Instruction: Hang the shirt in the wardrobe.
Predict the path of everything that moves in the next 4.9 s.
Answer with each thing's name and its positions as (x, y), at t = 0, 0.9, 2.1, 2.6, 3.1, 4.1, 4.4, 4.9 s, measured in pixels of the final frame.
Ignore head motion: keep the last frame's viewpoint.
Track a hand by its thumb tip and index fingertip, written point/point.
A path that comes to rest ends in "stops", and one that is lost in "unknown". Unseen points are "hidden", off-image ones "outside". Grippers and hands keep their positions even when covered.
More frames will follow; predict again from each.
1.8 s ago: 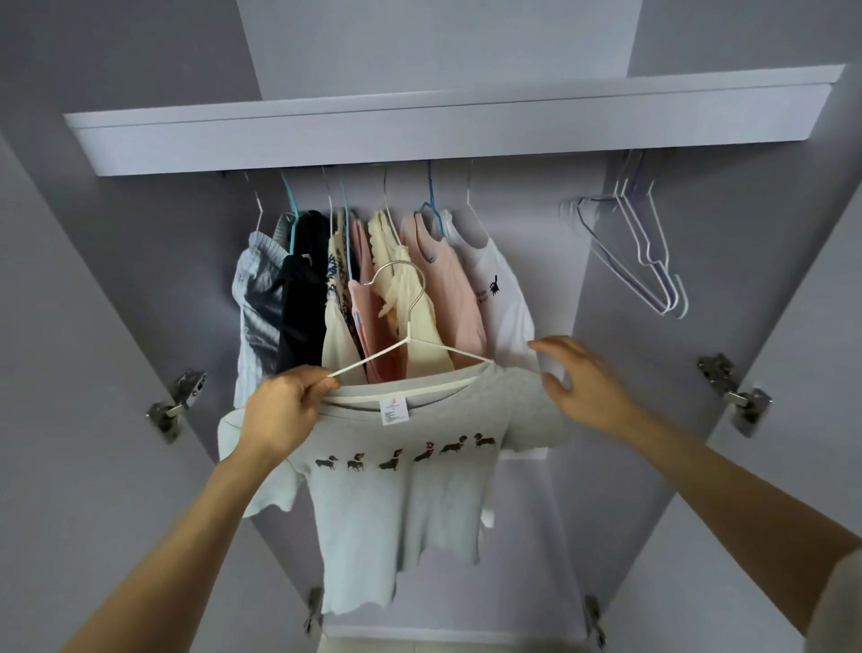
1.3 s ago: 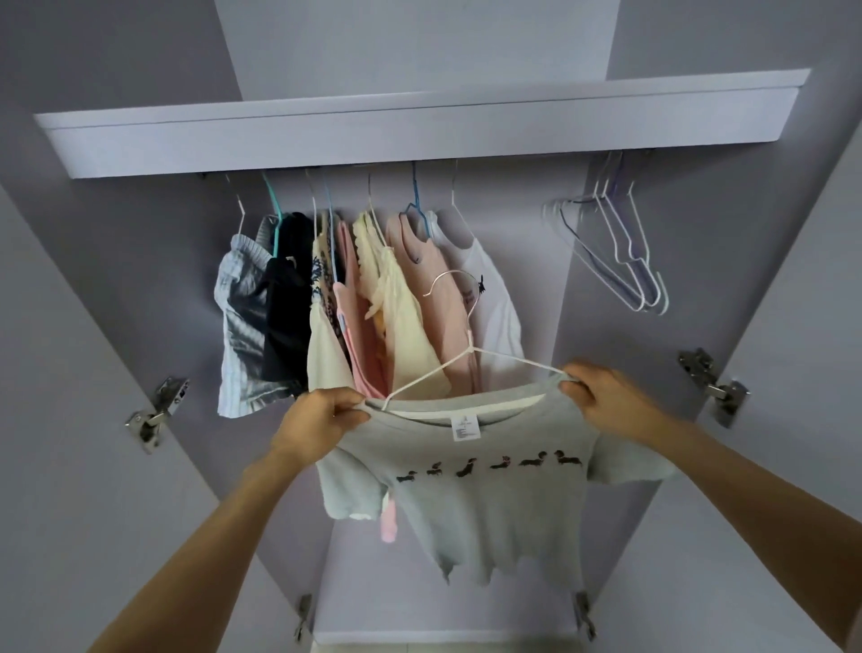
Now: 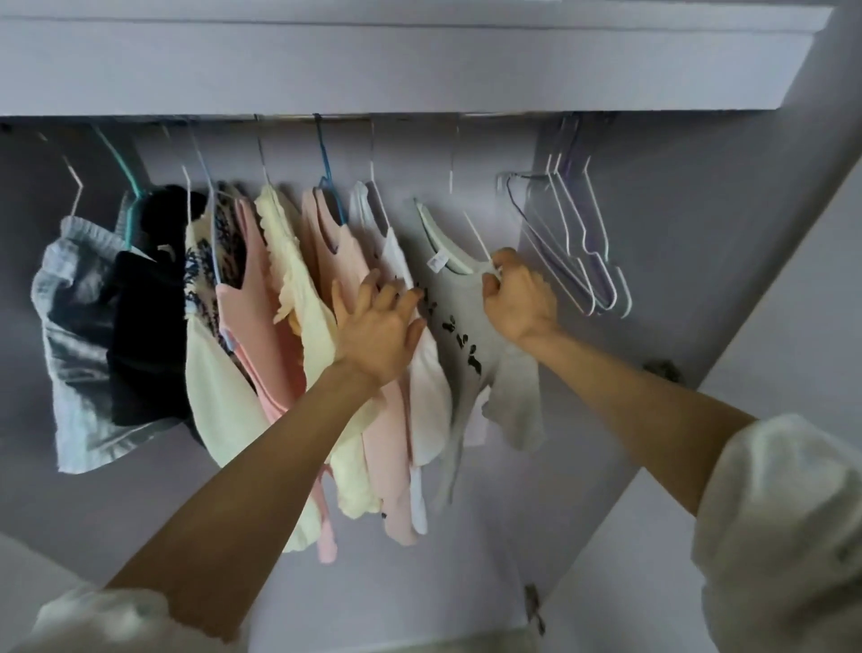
grey dog-print T-shirt on a white hanger: (474, 343) (444, 297) stops
left hand: (420, 315)/(416, 285) (374, 393)/(372, 340) unknown
right hand: (493, 268)/(496, 260) (450, 381)/(451, 338) unknown

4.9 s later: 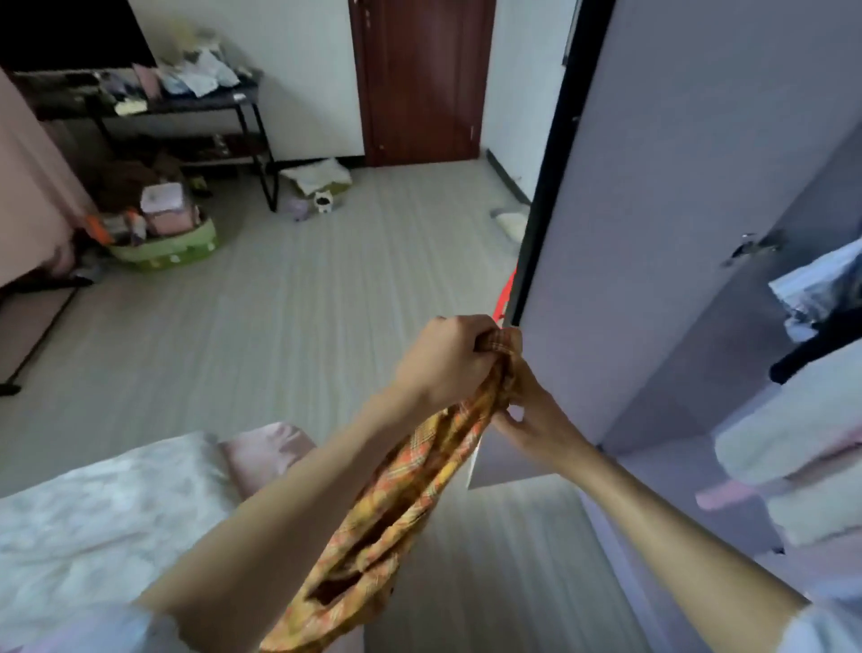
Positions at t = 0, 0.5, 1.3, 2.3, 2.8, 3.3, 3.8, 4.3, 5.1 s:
orange plaid shirt: (397, 498) outside outside outside outside outside outside outside outside
left hand: (480, 350)/(492, 349) (839, 266)/outside outside outside outside outside outside outside outside
right hand: (476, 404)/(481, 359) outside outside unknown

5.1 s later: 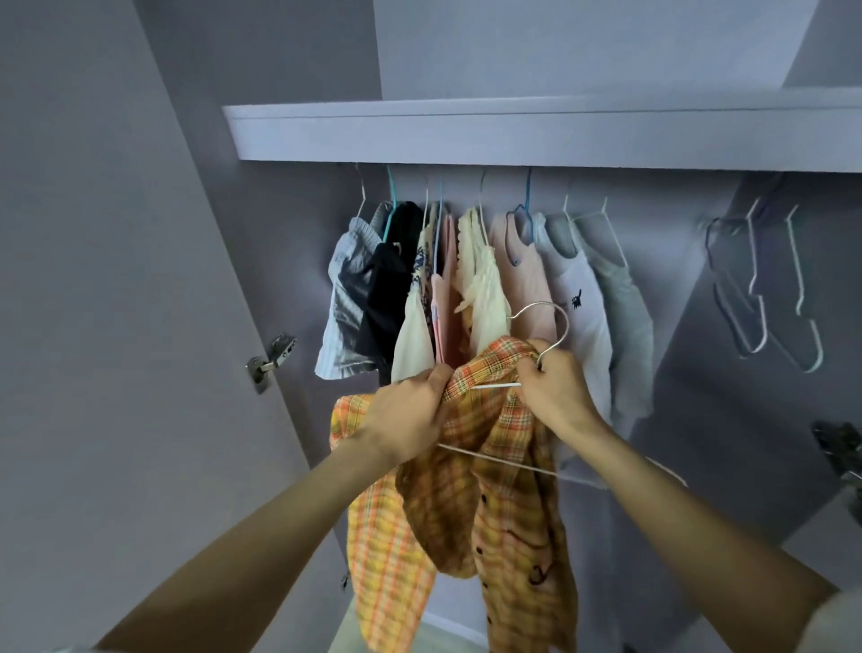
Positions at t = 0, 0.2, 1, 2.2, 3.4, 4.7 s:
orange plaid shirt: (465, 491) (456, 478) (430, 507) (438, 482) (440, 480) outside
white wire hanger: (539, 424) (540, 427) (502, 431) (406, 387) (403, 359) (696, 545)
left hand: (457, 394)/(450, 371) (452, 377)/(459, 352) (385, 397)/(411, 373) (308, 402)/(321, 376) (396, 355)/(370, 298) (599, 459)/(606, 445)
right hand: (526, 357)/(514, 364) (530, 365)/(539, 380) (519, 412)/(474, 390) (581, 341)/(581, 355) (481, 345)/(477, 328) (834, 601)/(812, 576)

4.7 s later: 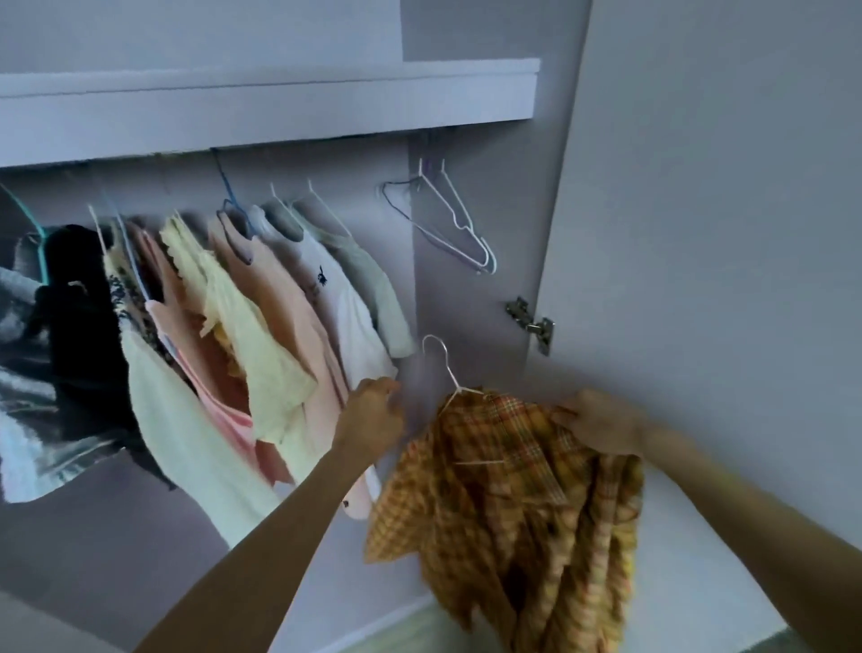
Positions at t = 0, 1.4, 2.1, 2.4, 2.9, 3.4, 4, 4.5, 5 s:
orange plaid shirt: (519, 512) (397, 314) (403, 322) stops
white wire hanger: (469, 420) (364, 190) (368, 183) stops
left hand: (395, 402)/(396, 388) (366, 294)/(367, 268) (311, 408)/(305, 385) outside unknown
right hand: (548, 407)/(537, 400) (402, 249)/(406, 245) (371, 392)/(363, 396) (238, 598)/(222, 618) unknown

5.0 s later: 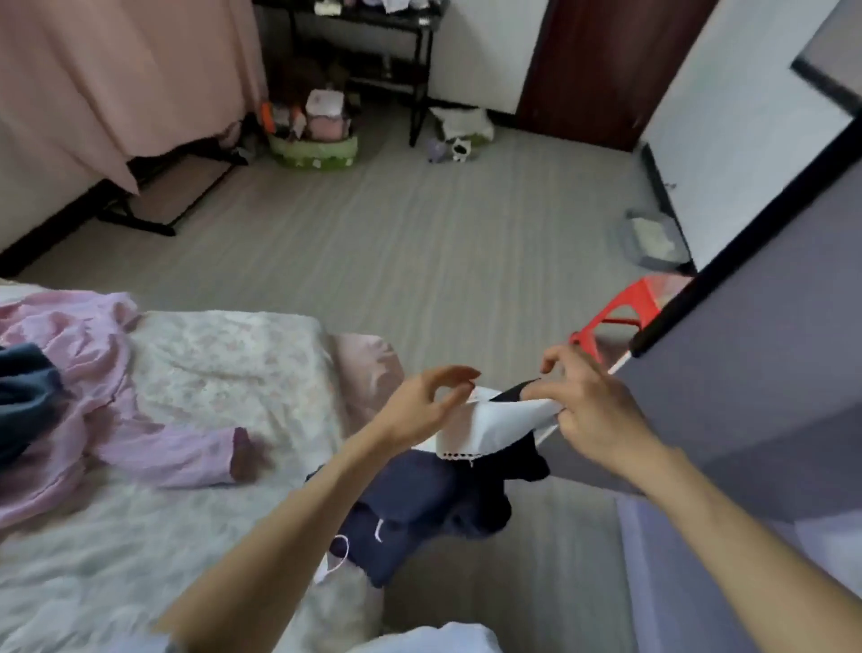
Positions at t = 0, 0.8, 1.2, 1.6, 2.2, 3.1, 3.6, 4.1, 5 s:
navy top with white collar: (438, 485) outside outside outside outside outside outside outside outside
left hand: (469, 387)/(480, 375) outside outside unknown
right hand: (573, 405)/(522, 400) outside outside unknown

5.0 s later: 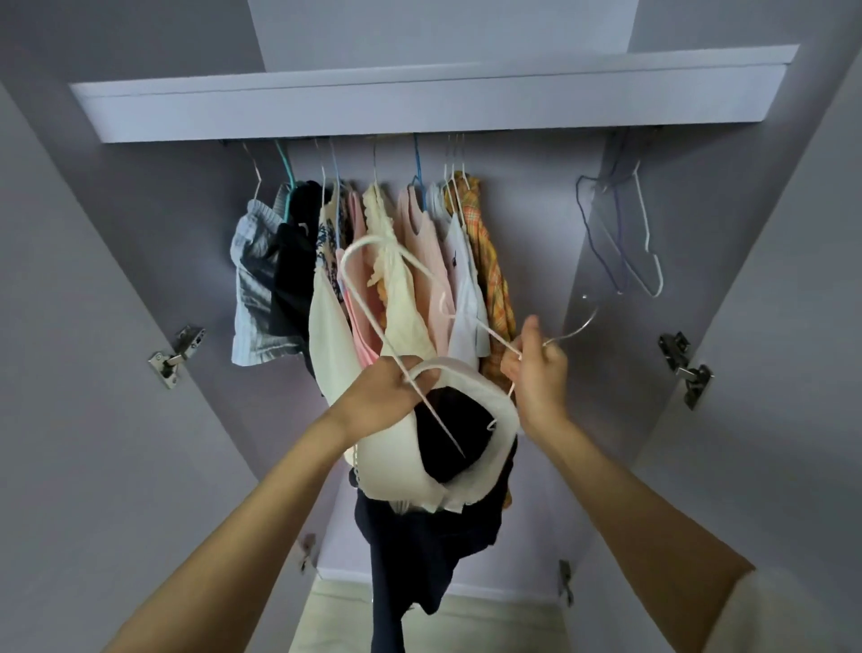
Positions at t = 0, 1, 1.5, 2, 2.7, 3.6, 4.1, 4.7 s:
navy top with white collar: (428, 491) (383, 481) (395, 439) (419, 421) (419, 435) (378, 451) (321, 456) (303, 486)
white wire hanger: (438, 343) (409, 391) (411, 381) (422, 373) (424, 369) (383, 358) (300, 382) (332, 393)
left hand: (437, 367)/(428, 387) (376, 332)/(406, 316) (286, 392)/(288, 380) (307, 392)/(301, 377) (357, 344)/(344, 362) (327, 351)/(329, 376) (231, 386)/(242, 386) (268, 384)/(268, 401)
right hand: (529, 317)/(526, 356) (471, 327)/(455, 328) (488, 290)/(487, 292) (500, 278)/(501, 282) (437, 306)/(444, 314) (471, 361)/(466, 332) (451, 352)/(436, 351) (423, 362)/(413, 323)

